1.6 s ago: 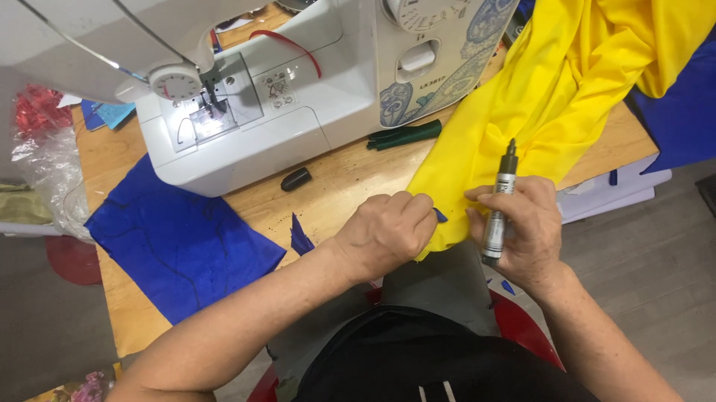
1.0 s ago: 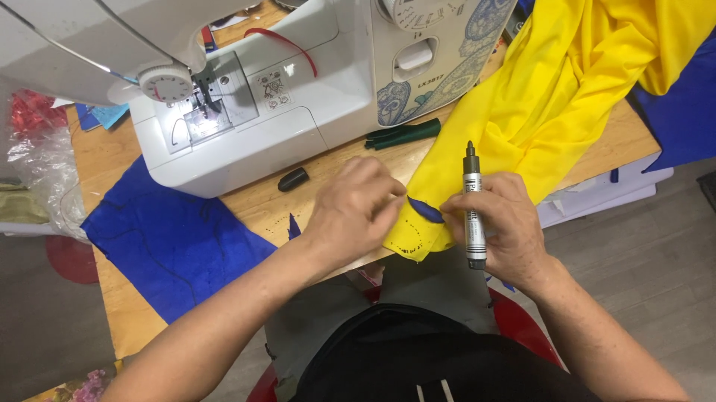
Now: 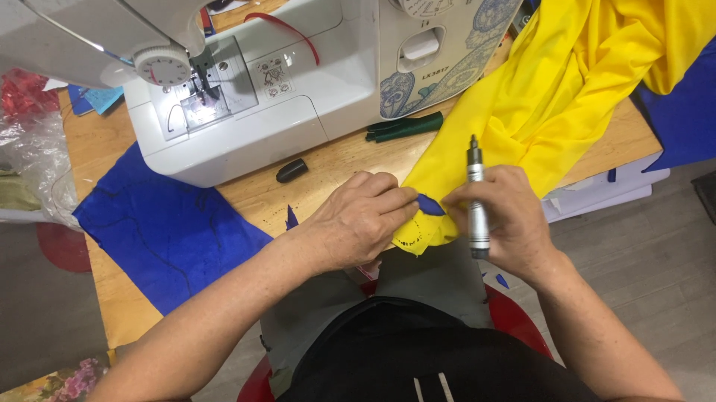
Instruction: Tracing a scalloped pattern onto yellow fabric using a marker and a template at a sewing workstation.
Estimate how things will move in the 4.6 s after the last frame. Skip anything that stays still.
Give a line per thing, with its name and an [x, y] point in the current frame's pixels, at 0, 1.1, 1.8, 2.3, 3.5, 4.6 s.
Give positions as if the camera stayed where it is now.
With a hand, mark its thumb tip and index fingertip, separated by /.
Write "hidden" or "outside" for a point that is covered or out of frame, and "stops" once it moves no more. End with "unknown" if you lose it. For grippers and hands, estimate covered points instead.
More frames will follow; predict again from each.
black marker with grey barrel: [477, 199] [481, 230] [472, 170] [474, 197] [469, 155] [449, 165]
small blue leaf-shaped template: [428, 205] [427, 190] [426, 188] [420, 183] stops
yellow fabric: [548, 98] [560, 87] [561, 64] [557, 57] [547, 55] [547, 55]
left hand: [404, 220]/[415, 210] [406, 226]/[419, 197] [429, 229]/[426, 197] [427, 228]/[429, 195] [428, 223]/[406, 183] [423, 218]/[407, 182]
right hand: [452, 210]/[450, 196] [445, 242]/[454, 224] [457, 189]/[451, 165] [456, 210]/[446, 200] [446, 167]/[456, 146] [427, 178]/[433, 158]

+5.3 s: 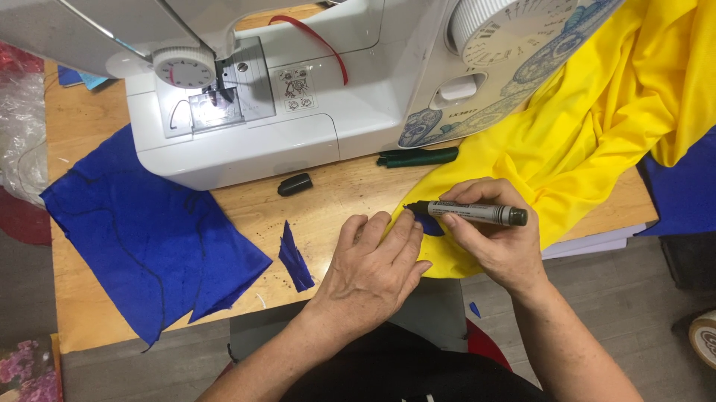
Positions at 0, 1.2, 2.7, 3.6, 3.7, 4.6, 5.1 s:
black marker with grey barrel: [468, 211] [501, 219] [509, 228] [514, 234] [509, 237] [502, 242] [508, 249]
left hand: [428, 261]/[417, 225] [429, 264]/[418, 226] [443, 261]/[435, 226] [445, 262]/[434, 226] [444, 260]/[433, 223] [443, 262]/[434, 229] [443, 260]/[435, 229]
right hand: [444, 219]/[456, 202] [475, 216]/[491, 208] [478, 227]/[495, 218] [481, 232]/[501, 224] [477, 236]/[495, 227] [465, 234]/[485, 233] [470, 242]/[488, 239]

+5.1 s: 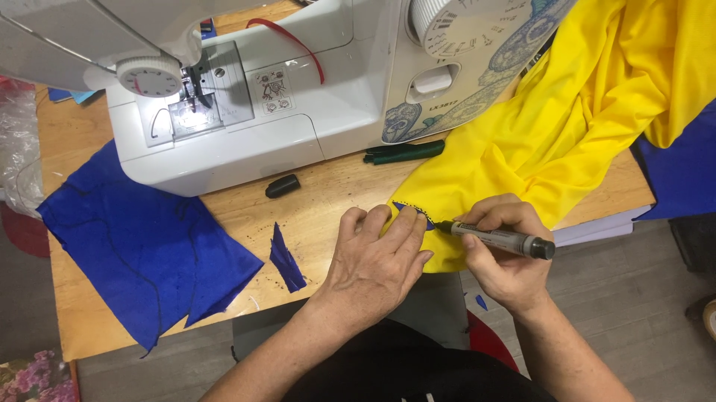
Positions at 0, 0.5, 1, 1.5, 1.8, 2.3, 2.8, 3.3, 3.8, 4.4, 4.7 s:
black marker with grey barrel: [496, 238] [507, 248] [505, 252] [505, 251] [501, 251] [499, 249] [479, 243] [494, 244] [498, 244] [496, 243] [506, 241]
left hand: [432, 252]/[424, 222] [405, 224]/[406, 219] [420, 220]/[418, 218] [420, 217]/[418, 218] [419, 216]/[417, 217] [412, 216]/[417, 215] [411, 215]/[417, 214] [410, 215]/[416, 215] [414, 217]/[417, 216] stops
right hand: [459, 232]/[476, 229] [473, 242]/[498, 237] [471, 243]/[493, 242] [472, 242]/[494, 241] [468, 243]/[490, 241] [464, 244]/[487, 240] [446, 240]/[465, 233] [459, 235]/[479, 232] [465, 236]/[483, 232] [461, 236]/[482, 232] [471, 234]/[491, 230]

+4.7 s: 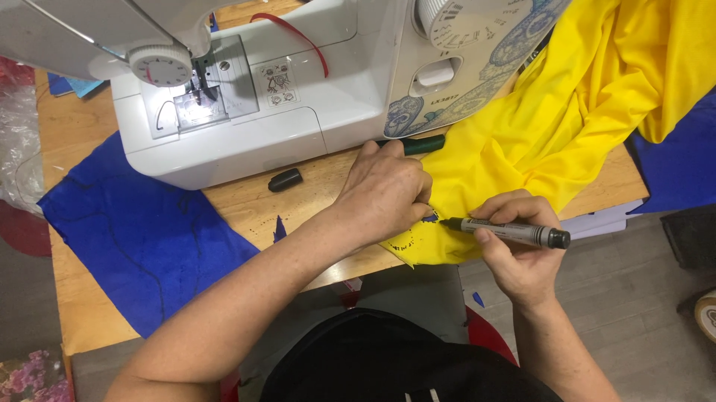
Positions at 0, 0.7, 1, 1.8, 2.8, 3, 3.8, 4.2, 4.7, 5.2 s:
black marker with grey barrel: [507, 231] [503, 231] [475, 227] [472, 230] [476, 183] [467, 178] [456, 184] [451, 182] [446, 179] [466, 173]
left hand: [419, 208]/[422, 208] [418, 199]/[422, 199] [405, 197]/[413, 196] [402, 198]/[410, 195] [467, 288]/[447, 238] [469, 291]/[444, 231] [475, 290]/[434, 231] stops
right hand: [472, 225]/[491, 221] [470, 223]/[492, 220] [443, 221]/[464, 217] [438, 224]/[455, 220] [451, 195]/[463, 177] [445, 191]/[453, 172] [434, 199]/[441, 181] [429, 193]/[436, 176] [423, 190]/[429, 172] [445, 182]/[461, 161]

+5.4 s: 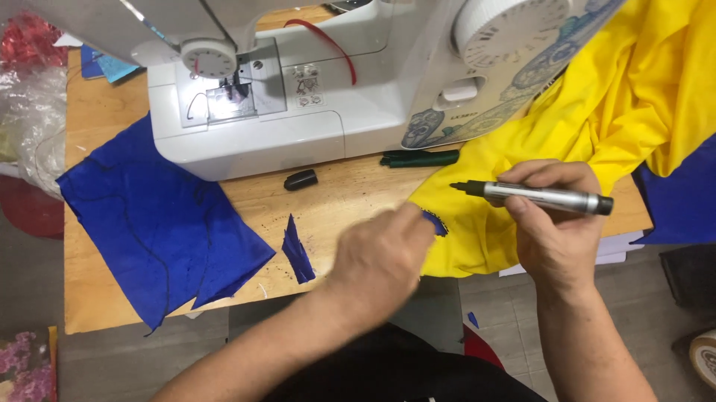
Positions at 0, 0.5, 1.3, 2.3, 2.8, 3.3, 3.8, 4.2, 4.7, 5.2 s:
black marker with grey barrel: [533, 197] [530, 250] [492, 299] [452, 351] [457, 301] [612, 128] hidden hidden hidden hidden
black marker cap: [300, 180] [315, 182] [386, 287] [411, 349] [508, 205] [582, 96] hidden hidden hidden hidden
left hand: [413, 230]/[421, 243] [291, 206]/[300, 195] [383, 294]/[384, 277] [417, 359]/[383, 358] [418, 298]/[409, 298] [425, 212]/[427, 198] [439, 223]/[437, 217] [430, 228]/[433, 224] [433, 225]/[438, 225] [437, 232]/[438, 229]
right hand: [512, 201]/[534, 182] [513, 259]/[523, 238] [480, 315]/[494, 290] [469, 357]/[457, 342] [464, 316]/[470, 291] [631, 146]/[606, 126] [525, 197]/[528, 194] [487, 211]/[484, 205] [478, 211]/[475, 204] [471, 218]/[470, 209]

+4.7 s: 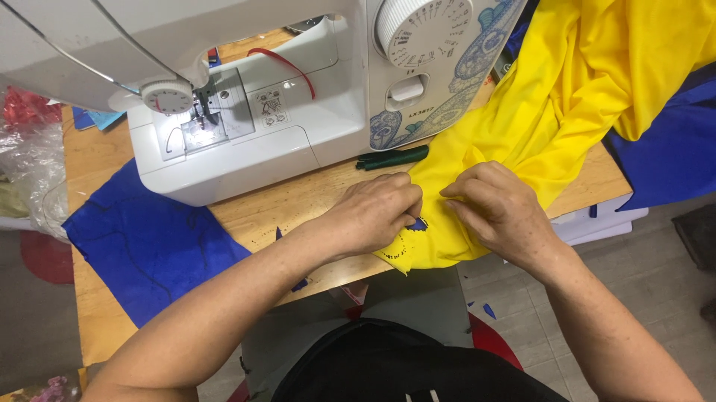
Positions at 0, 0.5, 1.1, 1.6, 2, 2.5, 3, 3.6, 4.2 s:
small blue leaf-shaped template: [417, 224] [419, 226] [273, 186] [81, 109] hidden hidden hidden hidden hidden
yellow fabric: [541, 117] [541, 117] [541, 117] [541, 117] [541, 117] [541, 117] [541, 117] [521, 132] [507, 127]
left hand: [407, 220]/[413, 220] [411, 226]/[412, 224] [267, 187]/[267, 174] [78, 105]/[74, 104] [95, 59]/[92, 53] [66, 46]/[81, 42] [287, 301]/[284, 285] [394, 265]/[394, 270] [377, 259]/[380, 259]
right hand: [448, 202]/[444, 195] [444, 209]/[442, 201] [447, 215]/[443, 207] [453, 231]/[455, 219] [462, 227]/[465, 211] [454, 218]/[456, 204] [455, 195]/[450, 185] [448, 204]/[440, 201] [442, 185]/[438, 183]

